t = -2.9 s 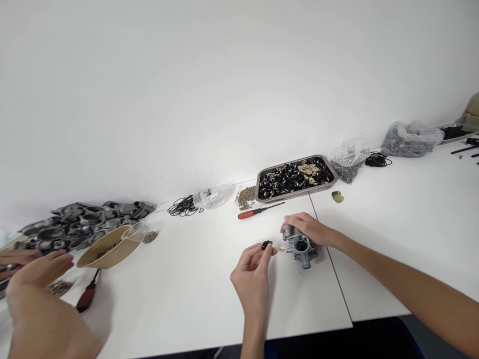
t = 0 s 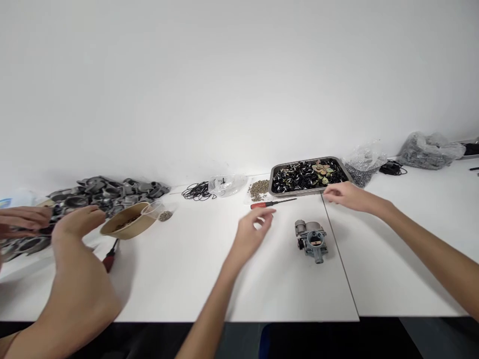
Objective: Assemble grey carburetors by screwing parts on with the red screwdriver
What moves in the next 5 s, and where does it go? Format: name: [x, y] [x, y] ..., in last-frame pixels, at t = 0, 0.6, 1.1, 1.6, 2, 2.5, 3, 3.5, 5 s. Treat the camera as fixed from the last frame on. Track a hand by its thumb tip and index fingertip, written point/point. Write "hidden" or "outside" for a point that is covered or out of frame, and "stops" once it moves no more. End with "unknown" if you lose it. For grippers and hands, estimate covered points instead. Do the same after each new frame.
red screwdriver: [268, 203] [267, 205] [244, 194] [229, 193] [232, 191] [233, 193] [234, 193] [235, 194] [228, 185]
brass disc: [351, 200] [349, 199] [347, 198] [341, 196] [327, 205] [319, 215] [314, 231] [311, 236] [314, 239]
left hand: [273, 215]/[277, 212] [262, 208]/[263, 205] [242, 185]/[242, 189] [226, 186]/[225, 190] [229, 186]/[227, 189] [230, 187]/[229, 192] [230, 188]/[228, 193] [230, 189]/[228, 192] [222, 181]/[224, 185]
right hand: [324, 197]/[325, 202] [344, 198]/[351, 197] [345, 199]/[352, 199] [337, 199]/[345, 199] [326, 202]/[328, 202] [320, 213]/[321, 212] [315, 228]/[312, 226] [311, 237]/[309, 234] [312, 213]/[311, 214]

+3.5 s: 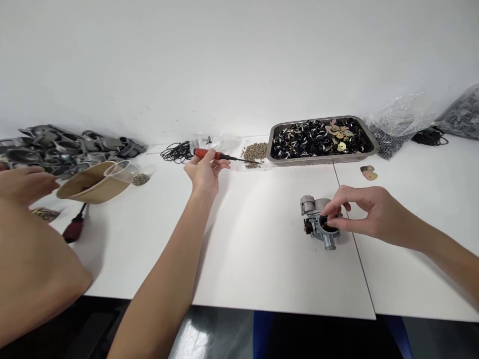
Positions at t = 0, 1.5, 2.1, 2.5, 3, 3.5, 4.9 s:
red screwdriver: [222, 157] [207, 142] [275, 170] [274, 169] [275, 170] [276, 170] [293, 175]
left hand: [215, 150]/[213, 154] [198, 135]/[202, 140] [267, 156]/[272, 162] [266, 156]/[273, 162] [268, 153]/[273, 161] [270, 155]/[274, 162] [293, 166]/[295, 165]
right hand: [328, 223]/[323, 218] [330, 190]/[325, 191] [325, 198]/[322, 194] [326, 197]/[325, 199] [326, 198]/[326, 200] [327, 198]/[328, 200] [329, 201]/[330, 202]

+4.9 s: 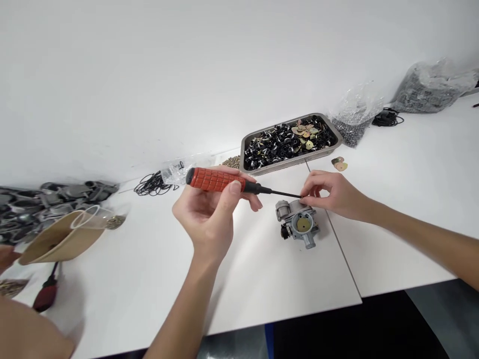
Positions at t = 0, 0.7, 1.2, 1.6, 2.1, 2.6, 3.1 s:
red screwdriver: [249, 187] [282, 198] [281, 213] [282, 213] [287, 214] [305, 219] hidden
left hand: [241, 182]/[244, 179] [274, 175]/[276, 177] [277, 202]/[276, 197] [276, 205]/[275, 196] [280, 211]/[279, 198] [300, 224]/[297, 185] unknown
right hand: [301, 201]/[303, 201] [312, 228]/[298, 208] [314, 236]/[299, 214] stops

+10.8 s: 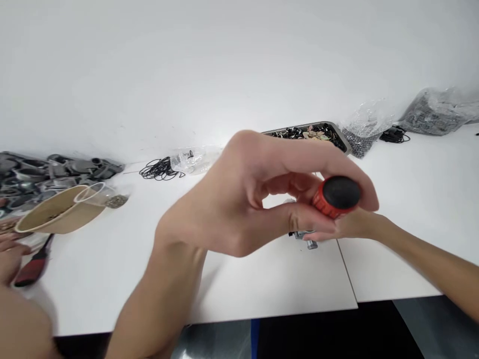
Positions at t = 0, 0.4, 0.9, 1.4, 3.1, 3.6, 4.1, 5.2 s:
grey carburetor: [307, 237] [307, 233] [308, 225] [445, 186] outside outside hidden hidden
black lever with brass shaft: [290, 229] [290, 229] [299, 233] hidden hidden hidden hidden hidden
red screwdriver: [329, 202] [328, 193] [241, 166] [267, 201] stops
left hand: [331, 208]/[363, 205] [351, 220]/[344, 196] [222, 158]/[220, 147] [256, 204]/[252, 202] unknown
right hand: [304, 240]/[301, 215] [304, 239]/[305, 218] [318, 233]/[306, 225] [453, 186]/[435, 177] unknown

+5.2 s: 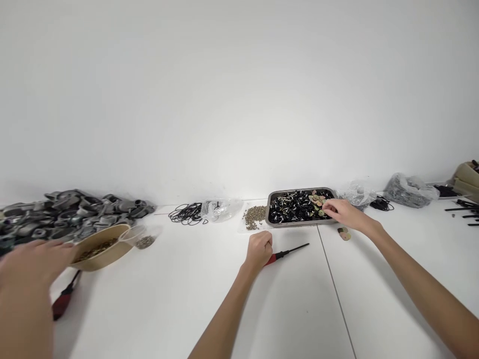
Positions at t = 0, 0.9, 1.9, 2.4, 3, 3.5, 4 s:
left hand: [262, 244]/[265, 250] [263, 242]/[266, 248] [290, 236]/[285, 235] [288, 234]/[284, 235] [290, 237]/[284, 239] [290, 236]/[286, 243] [291, 237]/[289, 240]
right hand: [325, 211]/[324, 214] [323, 199]/[323, 199] [289, 233]/[285, 228] [289, 232]/[283, 224] [290, 234]/[282, 231] [294, 228]/[285, 234] [295, 226]/[286, 228]

